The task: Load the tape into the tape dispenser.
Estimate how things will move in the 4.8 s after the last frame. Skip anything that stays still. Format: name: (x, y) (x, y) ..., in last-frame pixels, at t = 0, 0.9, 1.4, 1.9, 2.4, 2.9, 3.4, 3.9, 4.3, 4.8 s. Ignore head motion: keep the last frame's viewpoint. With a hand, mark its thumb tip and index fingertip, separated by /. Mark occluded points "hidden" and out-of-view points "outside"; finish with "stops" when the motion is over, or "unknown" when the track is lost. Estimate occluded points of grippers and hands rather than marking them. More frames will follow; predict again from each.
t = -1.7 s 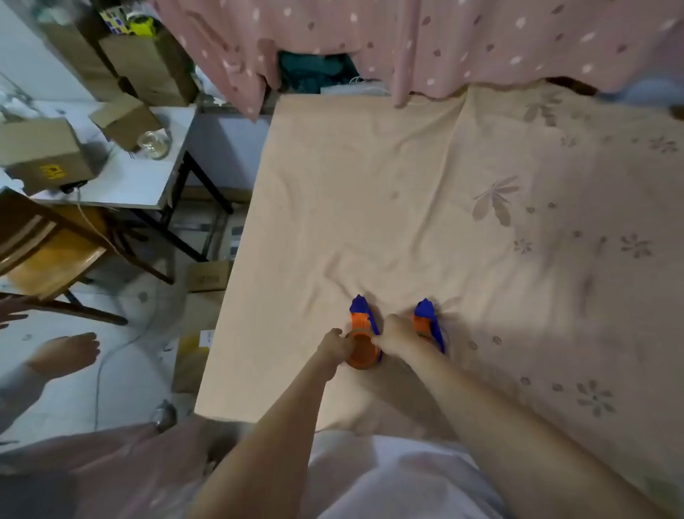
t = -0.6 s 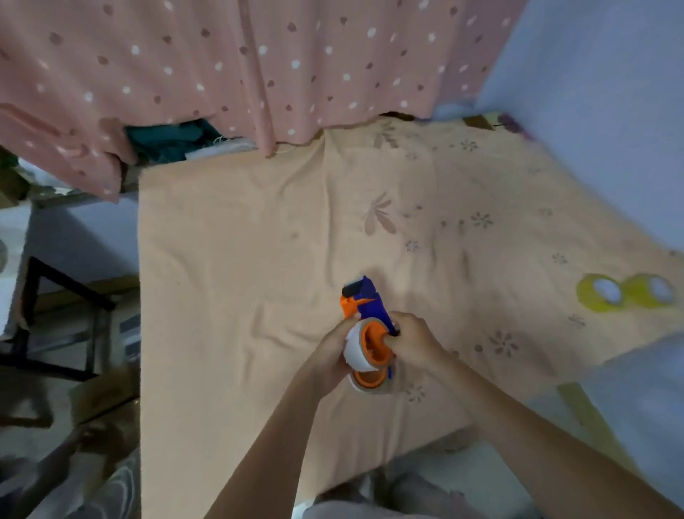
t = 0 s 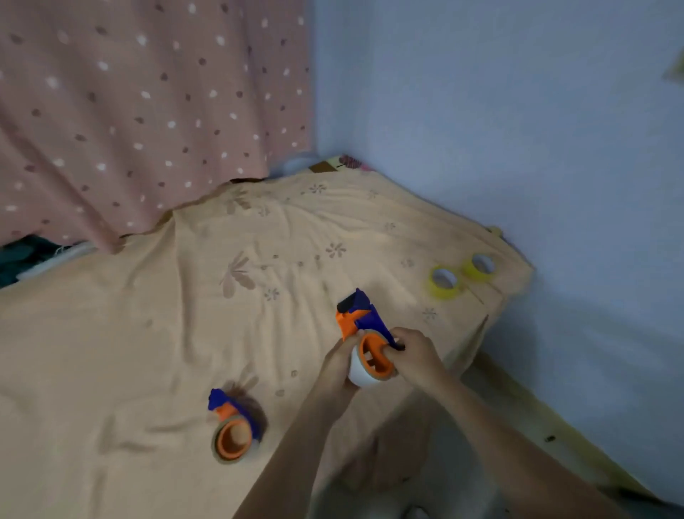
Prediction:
blue and orange tape dispenser: (366, 330) (482, 244) (457, 217) (439, 211) (428, 214) (429, 213) (419, 213) (412, 215) (398, 233) (386, 246)
white tape roll: (370, 360) (516, 248) (486, 210) (479, 197) (466, 201) (465, 200) (466, 195) (458, 196) (453, 167) (427, 206)
left hand: (363, 334)/(372, 337) (488, 247)/(481, 250) (467, 217)/(458, 223) (447, 213)/(436, 222) (437, 217)/(427, 224) (436, 214)/(427, 221) (416, 218)/(430, 215) (415, 227)/(422, 220) (400, 235)/(398, 232) (379, 245)/(378, 246)
right hand: (380, 346)/(383, 352) (494, 250)/(498, 258) (464, 222)/(466, 226) (448, 210)/(451, 217) (442, 211)/(431, 215) (442, 205)/(433, 211) (446, 234)/(423, 204) (437, 230)/(419, 207) (430, 209)/(417, 182) (411, 240)/(409, 221)

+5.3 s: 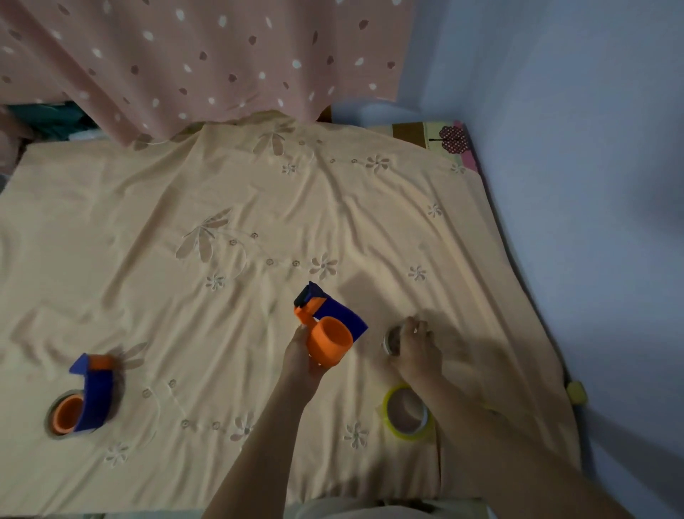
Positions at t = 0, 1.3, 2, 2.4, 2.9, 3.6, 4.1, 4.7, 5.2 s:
blue and orange tape dispenser: (327, 323) (332, 364) (361, 320) (381, 319) (384, 323) (385, 333) (362, 321) (302, 333) (210, 403)
yellow tape roll: (407, 412) (400, 402) (395, 360) (385, 362) (388, 364) (383, 366) (355, 352) (295, 365) (214, 442)
left hand: (310, 325)/(321, 321) (316, 362)/(322, 353) (344, 320)/(353, 300) (353, 327)/(385, 315) (423, 380)/(396, 314) (413, 387)/(395, 322) (362, 366)/(366, 331) (301, 361)/(294, 345) (212, 432)/(218, 417)
right hand: (389, 358)/(410, 321) (381, 427)/(406, 370) (396, 369)/(401, 322) (384, 360)/(388, 332) (393, 345)/(391, 320) (432, 309)/(416, 308) (369, 349)/(370, 353) (319, 355)/(322, 363) (229, 416)/(248, 425)

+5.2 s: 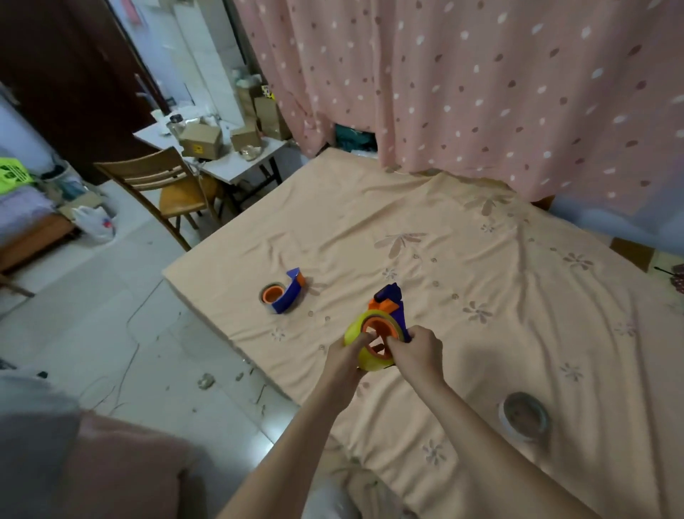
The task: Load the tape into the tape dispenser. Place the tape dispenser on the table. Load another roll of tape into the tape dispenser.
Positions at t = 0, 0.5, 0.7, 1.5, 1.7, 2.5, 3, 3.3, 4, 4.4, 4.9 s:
blue and orange tape dispenser: (386, 317) (302, 299) (268, 282) (241, 235) (247, 236) (253, 251) (248, 258) stops
blue and orange tape dispenser: (284, 292) (284, 292) (284, 292) (284, 292) (284, 292) (284, 292) (284, 292) (281, 293) (297, 295) (313, 282) (347, 328)
white tape roll with green-printed core: (273, 294) (273, 294) (273, 294) (273, 294) (273, 294) (273, 294) (273, 294) (267, 294) (283, 301) (293, 286) (321, 329)
yellow tape roll: (373, 340) (292, 320) (258, 302) (231, 249) (237, 249) (240, 260) (236, 267) (233, 266) (233, 266) (233, 266) hidden
left hand: (374, 335)/(377, 333) (284, 316)/(291, 311) (246, 298)/(256, 295) (210, 238)/(217, 247) (219, 238)/(225, 246) (226, 255)/(225, 257) (221, 260)/(220, 259) (247, 245)/(244, 246) (264, 278)/(268, 282) (286, 254)/(294, 271) (313, 290)/(329, 307)
right hand: (387, 335)/(394, 348) (296, 312)/(302, 319) (256, 296)/(260, 301) (231, 241)/(232, 246) (235, 240)/(238, 243) (234, 251)/(240, 252) (235, 258)/(238, 262) (269, 261)/(274, 260) (278, 285)/(278, 289) (285, 281)/(276, 283) (309, 316)/(290, 323)

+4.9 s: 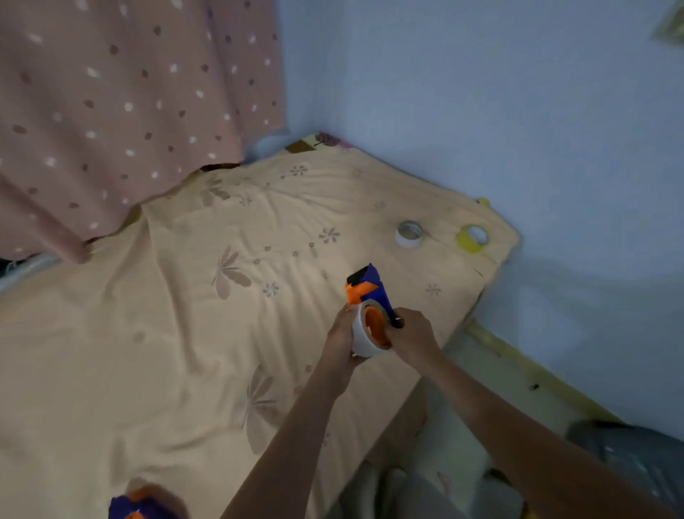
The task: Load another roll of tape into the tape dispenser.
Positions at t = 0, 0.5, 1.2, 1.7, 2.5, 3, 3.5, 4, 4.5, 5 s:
blue and orange tape dispenser: (371, 303) (443, 265) (452, 219) (434, 202) (432, 197) (428, 191) (416, 199) (396, 212) (402, 214) (421, 214)
white tape roll with green-printed core: (370, 329) (447, 283) (460, 228) (449, 206) (454, 199) (452, 193) (449, 152) (440, 200) (433, 208) (438, 208)
left hand: (358, 302)/(366, 300) (450, 262)/(441, 270) (469, 209)/(457, 215) (454, 186)/(442, 197) (456, 190)/(457, 187) (438, 184)/(446, 184) (420, 182)/(427, 181) (406, 195)/(397, 202) (417, 197)/(401, 204) (441, 197)/(424, 203)
right hand: (379, 318)/(390, 334) (470, 272)/(469, 279) (476, 212)/(479, 215) (458, 193)/(451, 193) (457, 167)/(449, 168) (468, 199)/(439, 172) (455, 158)/(444, 140) (439, 208)/(434, 188) (439, 216)/(429, 193) (473, 243)/(459, 222)

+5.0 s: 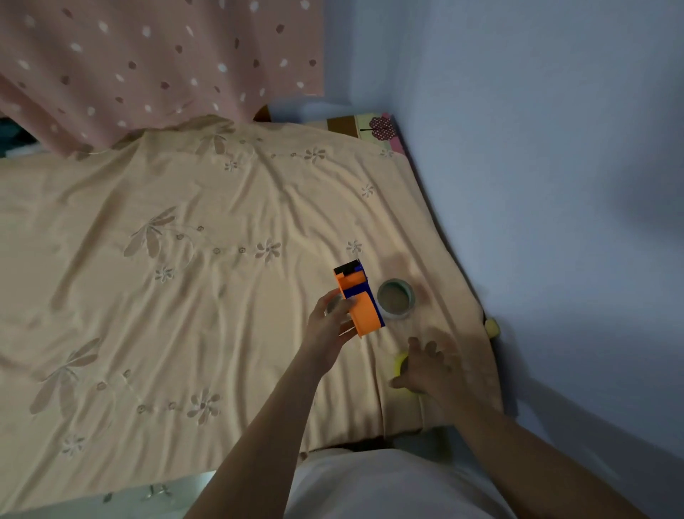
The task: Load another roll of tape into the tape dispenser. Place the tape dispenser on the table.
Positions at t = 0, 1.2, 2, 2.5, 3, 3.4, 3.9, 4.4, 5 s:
blue and orange tape dispenser: (358, 297) (375, 248) (360, 245) (298, 278) (179, 354) (82, 384) outside outside outside
yellow tape roll: (411, 371) (375, 282) (349, 276) (295, 307) (189, 385) (96, 413) outside outside outside
left hand: (355, 302)/(344, 292) (357, 262)/(363, 250) (350, 285)/(355, 266) (298, 311)/(294, 291) (170, 381)/(183, 374) (75, 411)/(98, 401) outside outside outside
right hand: (390, 383)/(413, 338) (373, 284)/(375, 257) (364, 269)/(370, 274) (309, 298)/(309, 304) (201, 371)/(205, 381) (112, 396)/(112, 407) outside outside outside

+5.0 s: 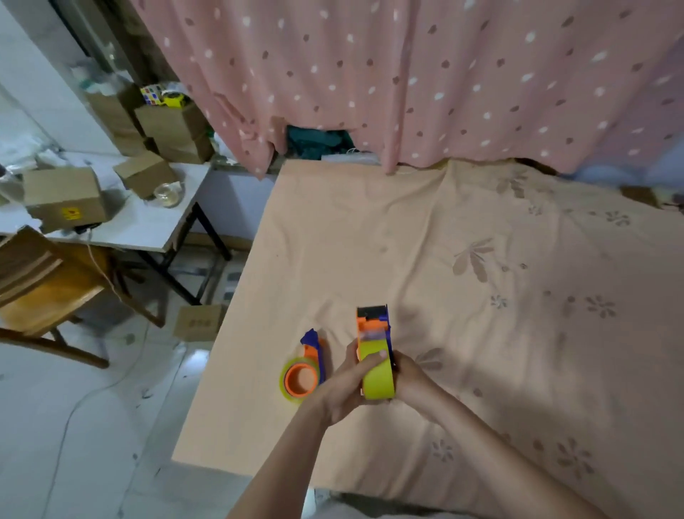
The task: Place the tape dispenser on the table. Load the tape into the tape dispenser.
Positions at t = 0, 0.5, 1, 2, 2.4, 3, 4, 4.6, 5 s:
blue and orange tape dispenser: (374, 338) (365, 334) (371, 331) (377, 329) (378, 331) (380, 325) (386, 335) (396, 338) (386, 337)
yellow tape roll: (376, 369) (362, 365) (370, 364) (371, 362) (373, 363) (372, 355) (376, 367) (384, 369) (368, 364)
left hand: (391, 355)/(379, 340) (376, 365)/(361, 330) (390, 358)/(374, 323) (389, 353)/(381, 324) (387, 371)/(377, 325) (391, 336)/(384, 319) (387, 376)/(386, 329) (400, 366)/(402, 333) (384, 362)/(392, 335)
right hand: (368, 363)/(369, 365) (368, 334)/(368, 320) (370, 331)/(369, 334) (386, 322)/(383, 330) (399, 317)/(392, 325) (399, 310)/(392, 318) (417, 277)/(404, 282) (404, 277)/(406, 280) (413, 285)/(417, 288)

